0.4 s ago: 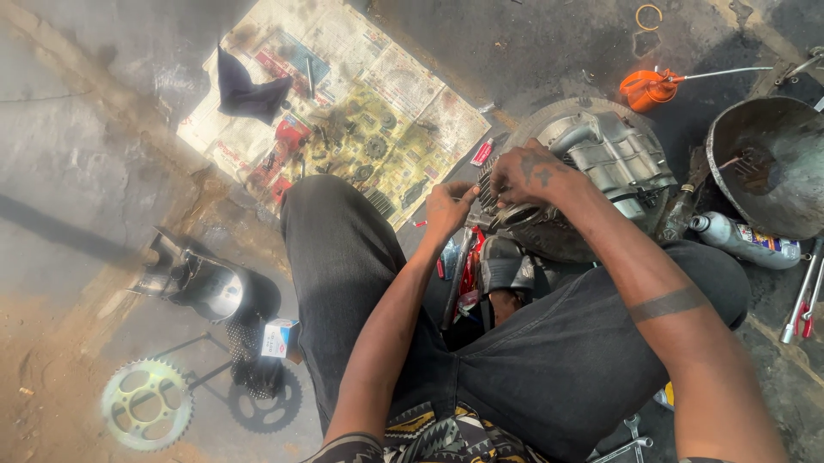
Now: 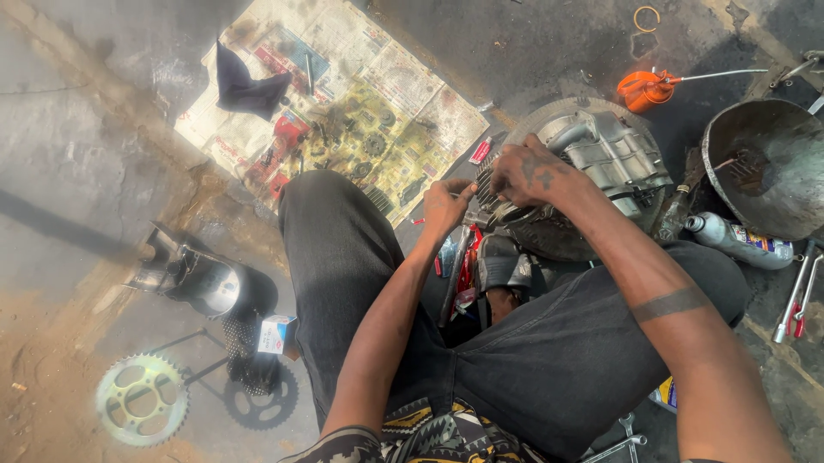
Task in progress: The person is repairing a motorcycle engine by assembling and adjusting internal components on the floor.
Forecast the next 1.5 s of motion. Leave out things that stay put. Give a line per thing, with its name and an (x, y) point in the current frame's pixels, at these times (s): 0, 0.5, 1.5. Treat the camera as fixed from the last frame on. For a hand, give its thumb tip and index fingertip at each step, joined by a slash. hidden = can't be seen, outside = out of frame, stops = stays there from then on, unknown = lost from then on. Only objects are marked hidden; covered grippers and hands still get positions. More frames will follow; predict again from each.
right hand: (501, 200)/(496, 198) (480, 169)/(480, 160) (486, 164)/(490, 171)

